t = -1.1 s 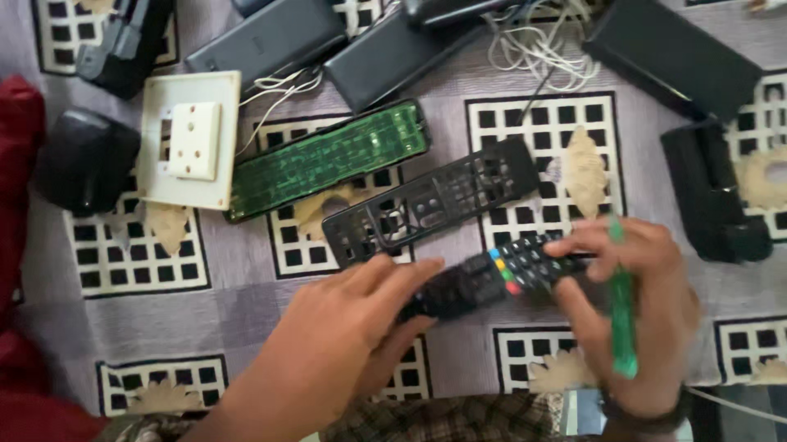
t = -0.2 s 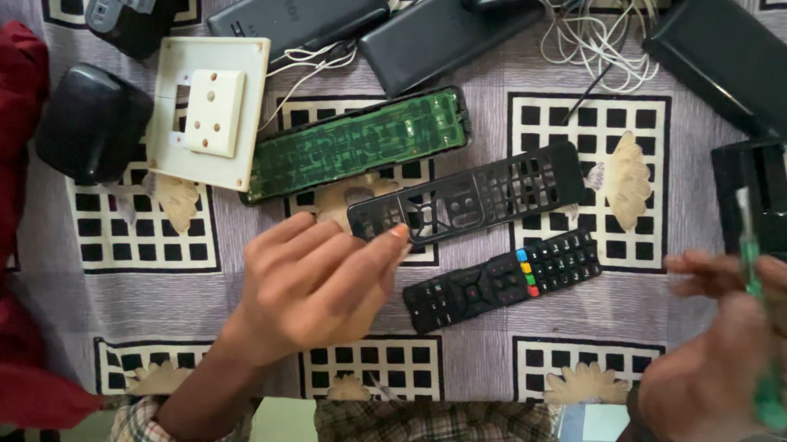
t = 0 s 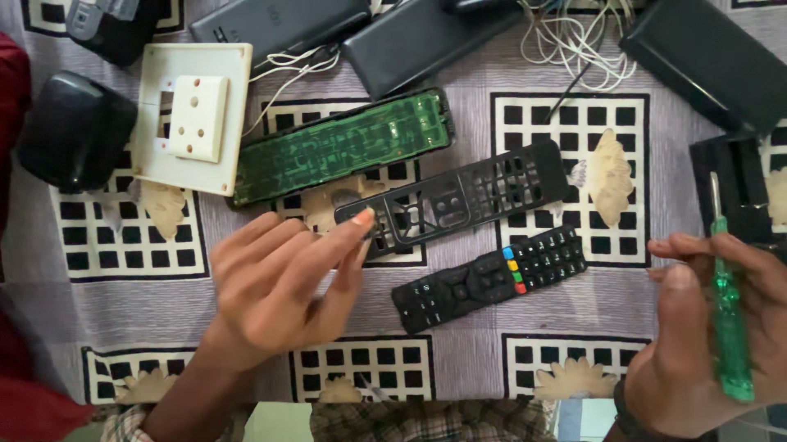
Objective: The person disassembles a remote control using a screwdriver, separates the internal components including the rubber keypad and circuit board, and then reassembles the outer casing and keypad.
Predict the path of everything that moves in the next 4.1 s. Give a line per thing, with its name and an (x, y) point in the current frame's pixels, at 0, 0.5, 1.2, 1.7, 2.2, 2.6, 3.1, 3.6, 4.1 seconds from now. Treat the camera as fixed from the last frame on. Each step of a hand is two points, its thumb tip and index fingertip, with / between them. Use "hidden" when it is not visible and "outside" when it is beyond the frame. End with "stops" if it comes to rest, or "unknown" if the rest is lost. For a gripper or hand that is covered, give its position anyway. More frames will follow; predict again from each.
black rubber keypad: (489, 280) (489, 280) (504, 277) (501, 279) (488, 276) (487, 276) (489, 270) (480, 258) (483, 262)
green-handled screwdriver: (727, 292) (691, 290) (675, 298) (633, 349) (629, 348) (636, 366) (562, 348) (558, 339) (568, 343)
left hand: (347, 241)/(356, 216) (456, 347)/(481, 320) (503, 327)/(540, 284) (483, 301)/(494, 269) (397, 279)/(352, 291) (443, 326)/(476, 282) (423, 320)/(464, 274) (435, 316)/(458, 269) (442, 314)/(460, 272)
right hand: (687, 276)/(712, 253) (661, 267)/(675, 249) (637, 257)/(647, 253) (597, 325)/(607, 300) (602, 326)/(618, 297) (587, 338)/(595, 316) (509, 302)/(523, 304) (507, 303)/(521, 310) (507, 307)/(520, 314)

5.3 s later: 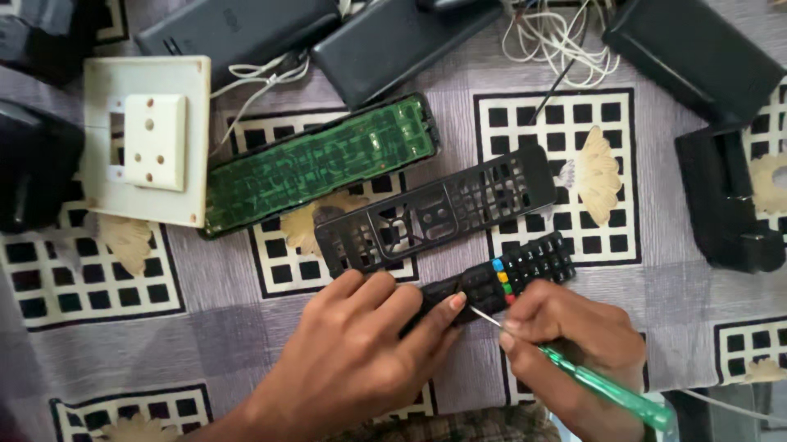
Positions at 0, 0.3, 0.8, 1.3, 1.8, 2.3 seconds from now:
green-handled screwdriver: (573, 368) (574, 364) (576, 356) (563, 348) (580, 351) (577, 349)
right hand: (503, 331)/(527, 342) (506, 332)/(524, 341) (508, 335)/(524, 336) (507, 334)/(520, 328) (518, 333)/(535, 332) (513, 328)/(536, 331)

